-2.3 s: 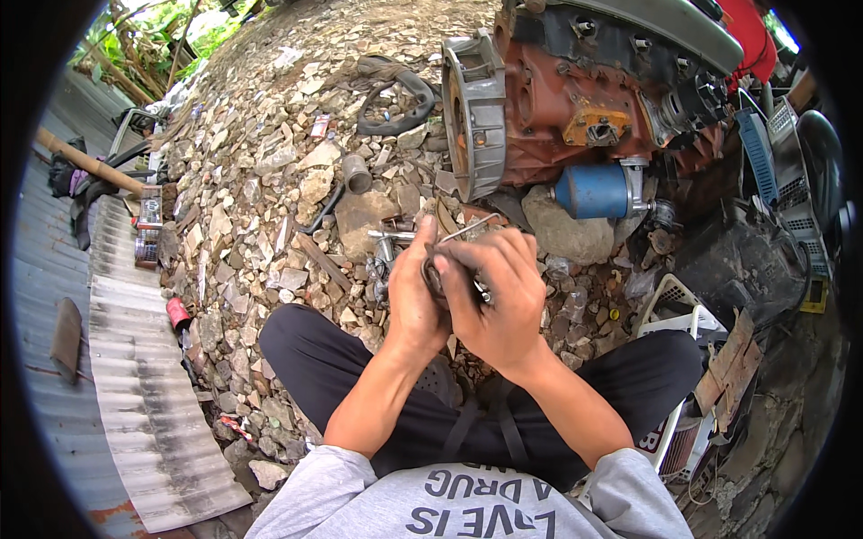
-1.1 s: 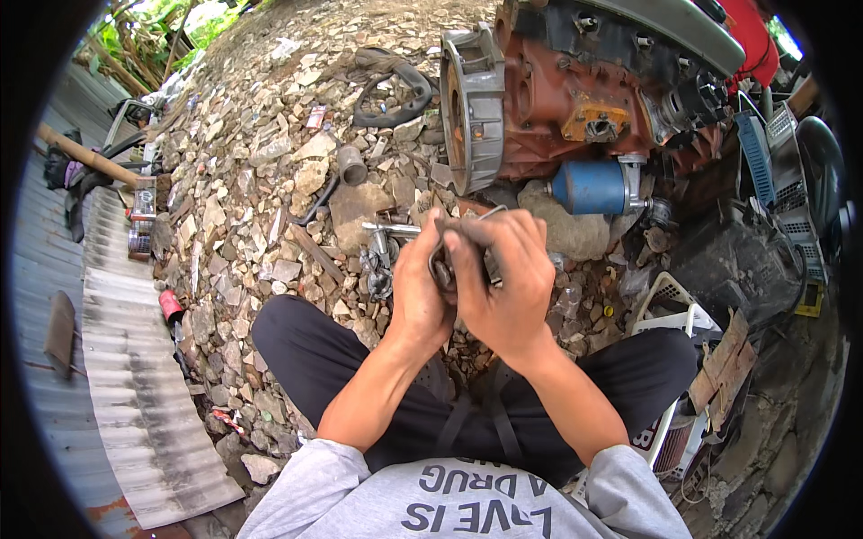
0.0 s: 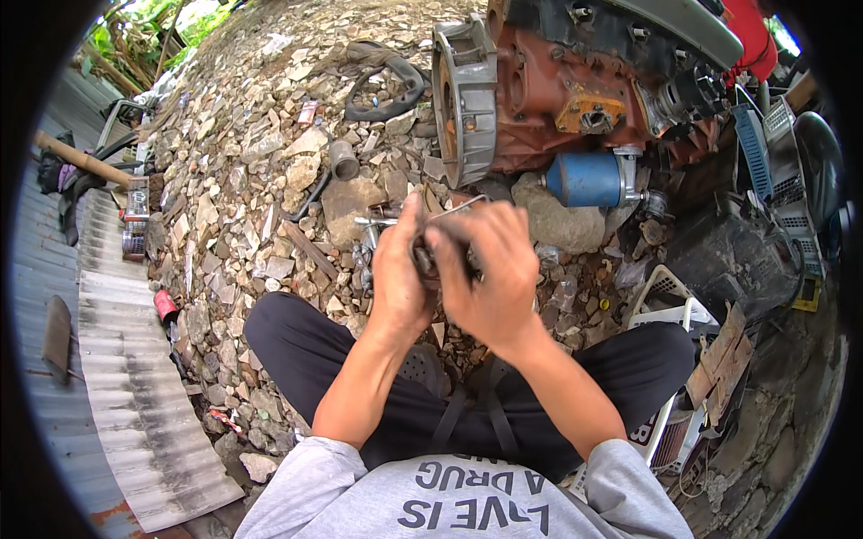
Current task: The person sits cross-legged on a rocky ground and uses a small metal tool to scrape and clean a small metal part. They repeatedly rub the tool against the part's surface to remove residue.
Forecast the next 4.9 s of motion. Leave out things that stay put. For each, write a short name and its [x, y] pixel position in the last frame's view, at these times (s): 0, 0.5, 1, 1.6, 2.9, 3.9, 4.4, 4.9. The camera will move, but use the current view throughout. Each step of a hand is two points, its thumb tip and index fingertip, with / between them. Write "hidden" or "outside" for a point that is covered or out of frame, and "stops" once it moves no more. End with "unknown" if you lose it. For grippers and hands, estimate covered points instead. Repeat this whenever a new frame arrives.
bent metal wire clamp with knob: [423, 245] [433, 249] [405, 236] [416, 249] [414, 246] [442, 262] [425, 257] [405, 242]
folded brown sandpaper piece: [460, 256] [471, 243] [473, 258] [457, 261] [491, 249] [484, 270] [501, 241] [480, 244]
left hand: [406, 196]/[431, 220] [412, 198]/[441, 221] [393, 189]/[400, 241] [399, 200]/[430, 222] [391, 190]/[420, 242] [436, 216]/[460, 242] [419, 205]/[432, 254] [396, 196]/[403, 242]
right hand: [439, 229]/[448, 221] [446, 229]/[453, 223] [451, 244]/[458, 237] [442, 248]/[448, 234] [463, 261]/[456, 227] [460, 288]/[454, 258] [485, 265]/[474, 233] [489, 238]/[490, 199]

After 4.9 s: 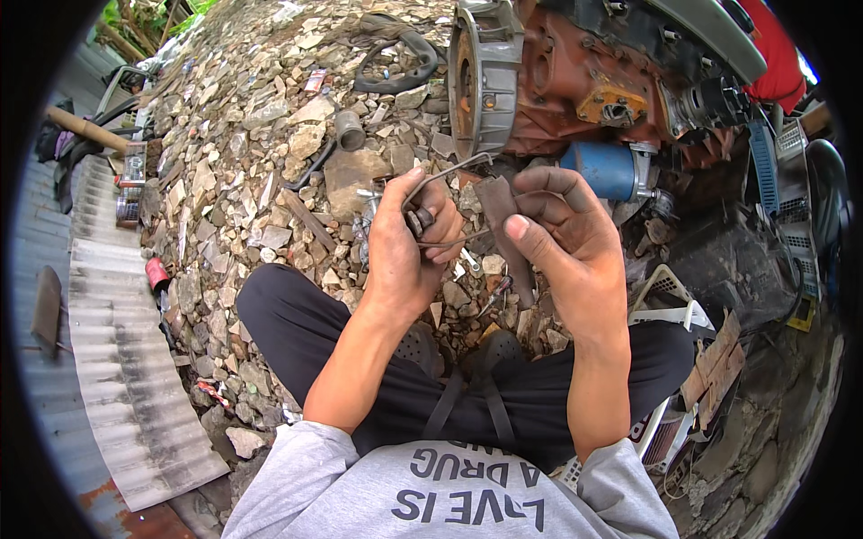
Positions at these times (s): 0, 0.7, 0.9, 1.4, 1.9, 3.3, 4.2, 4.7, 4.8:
bent metal wire clamp with knob: [421, 216] [420, 219] [421, 219] [420, 220] [423, 220] [440, 224] [444, 221] stops
folded brown sandpaper piece: [503, 224] [519, 218] [530, 226] [510, 237] [487, 248] [472, 239] [484, 222] stops
left hand: [414, 167]/[419, 216] [408, 167]/[421, 218] [409, 165]/[422, 218] [406, 166]/[420, 215] [410, 167]/[425, 217] [424, 173]/[460, 198] stops
right hand: [515, 219]/[516, 178] [528, 196]/[502, 190] [558, 177]/[499, 184] [534, 195]/[493, 186] [510, 218]/[505, 193] [469, 235]/[472, 195] [470, 220]/[476, 189] stops

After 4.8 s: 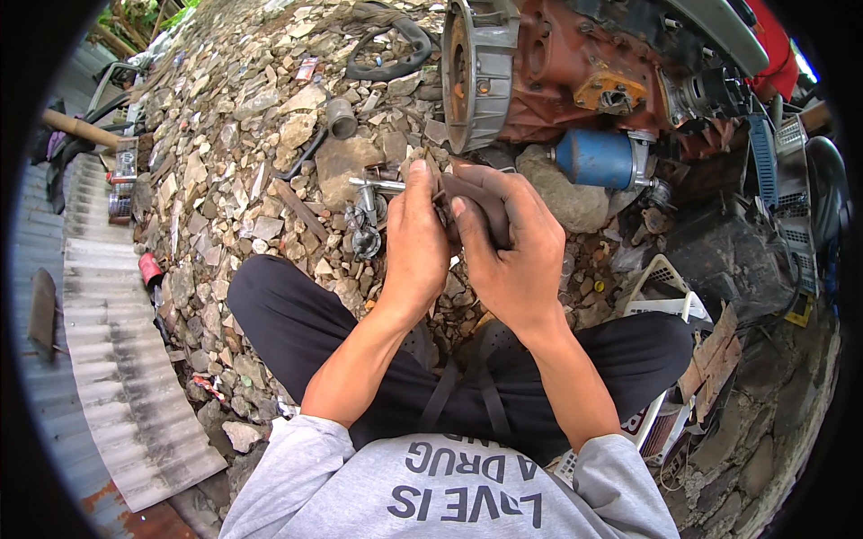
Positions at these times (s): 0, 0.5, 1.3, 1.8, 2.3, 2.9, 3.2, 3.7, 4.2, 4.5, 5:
bent metal wire clamp with knob: [440, 205] [439, 205] [441, 213] [446, 218] [444, 219] [444, 220] [431, 215] [415, 215] [418, 221] stops
folded brown sandpaper piece: [481, 209] [483, 206] [483, 206] [483, 205] [483, 212] [483, 216] [477, 221] [516, 213] [476, 227] [479, 215] [467, 216]
left hand: [417, 165]/[458, 184] [413, 153]/[458, 185] [427, 160]/[456, 191] [421, 158]/[460, 201] [421, 156]/[455, 201] [422, 160]/[458, 198] [418, 161]/[447, 204] [397, 156]/[409, 217] [409, 169]/[440, 196] [411, 169]/[456, 184] [409, 164]/[448, 189]
right hand: [464, 205]/[468, 176] [471, 200]/[477, 170] [470, 204]/[477, 173] [471, 201]/[471, 174] [463, 200]/[466, 175] [467, 213]/[467, 187] [464, 219]/[465, 190] [493, 213]/[499, 179] [459, 220]/[460, 187] [462, 214]/[468, 184] [452, 216]/[460, 188]

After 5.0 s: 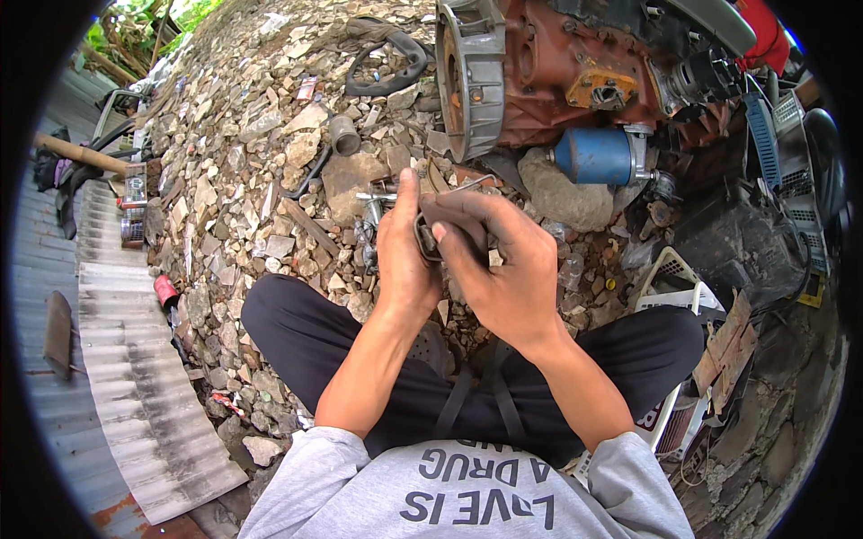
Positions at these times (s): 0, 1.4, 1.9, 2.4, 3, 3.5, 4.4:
right hand: [447, 225]/[452, 198] [455, 228]/[455, 200] [443, 234]/[441, 211] [445, 229]/[446, 206] [451, 225]/[449, 202] [456, 209]/[459, 185] [446, 228]/[448, 199]

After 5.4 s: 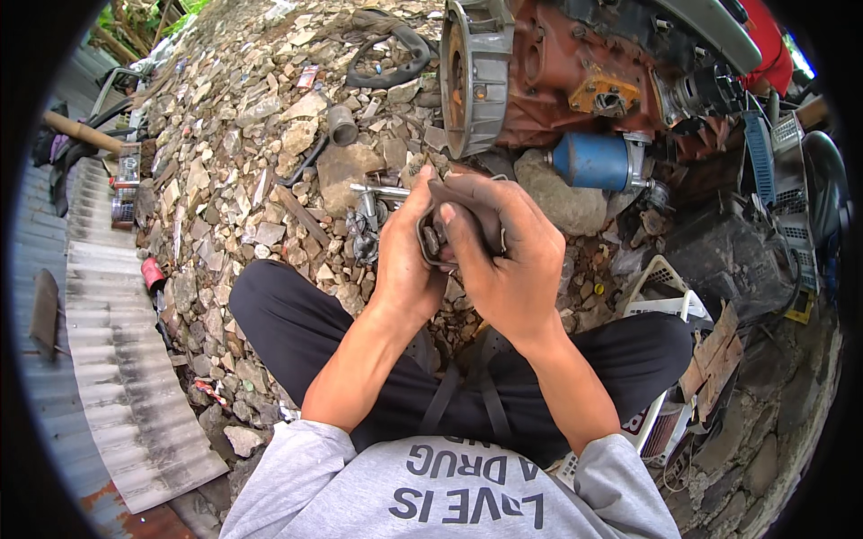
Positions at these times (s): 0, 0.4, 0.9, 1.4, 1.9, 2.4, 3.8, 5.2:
bent metal wire clamp with knob: [429, 236] [421, 231] [429, 236] [415, 223] [426, 235] [434, 240] stops
folded brown sandpaper piece: [475, 217] [469, 228] [477, 225] [489, 216] [473, 222] [477, 224] [474, 244] [476, 220]
left hand: [411, 177]/[444, 191] [409, 175]/[443, 188] [416, 169]/[448, 187] [413, 160]/[411, 219] [411, 166]/[444, 192] [407, 161]/[451, 195] [421, 168]/[454, 189] [410, 160]/[448, 190]
right hand: [451, 213]/[460, 185] [455, 214]/[455, 189] [454, 215]/[456, 189] [472, 212]/[479, 183] [454, 219]/[456, 192] [459, 214]/[460, 191] [450, 229]/[452, 206] [449, 217]/[453, 193]

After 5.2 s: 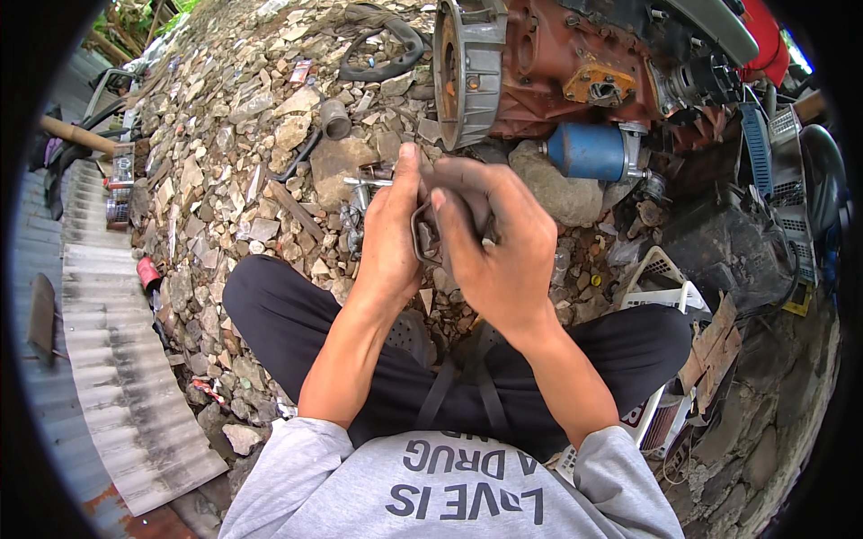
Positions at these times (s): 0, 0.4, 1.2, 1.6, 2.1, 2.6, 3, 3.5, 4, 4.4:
bent metal wire clamp with knob: [423, 233] [400, 227] [410, 235] [413, 231] [428, 227] [432, 225] [424, 222] [406, 207] [406, 207] [398, 208]
folded brown sandpaper piece: [468, 209] [452, 244] [482, 250] [465, 238] [464, 233] [465, 234] [469, 232] [507, 215] [470, 219] [549, 238]
left hand: [401, 151]/[440, 181] [373, 142]/[423, 183] [364, 143]/[418, 222] [398, 149]/[452, 199] [430, 173]/[453, 214] [431, 184]/[449, 202] [425, 162]/[444, 206] [392, 154]/[402, 213] [378, 156]/[414, 195] [356, 152]/[411, 202]
right hand: [441, 207]/[444, 181] [438, 230]/[434, 203] [444, 254]/[433, 215] [445, 249]/[434, 222] [450, 245]/[455, 219] [449, 244]/[456, 214] [448, 241]/[449, 213] [500, 232]/[504, 169] [469, 233]/[471, 189] [490, 217]/[510, 186]

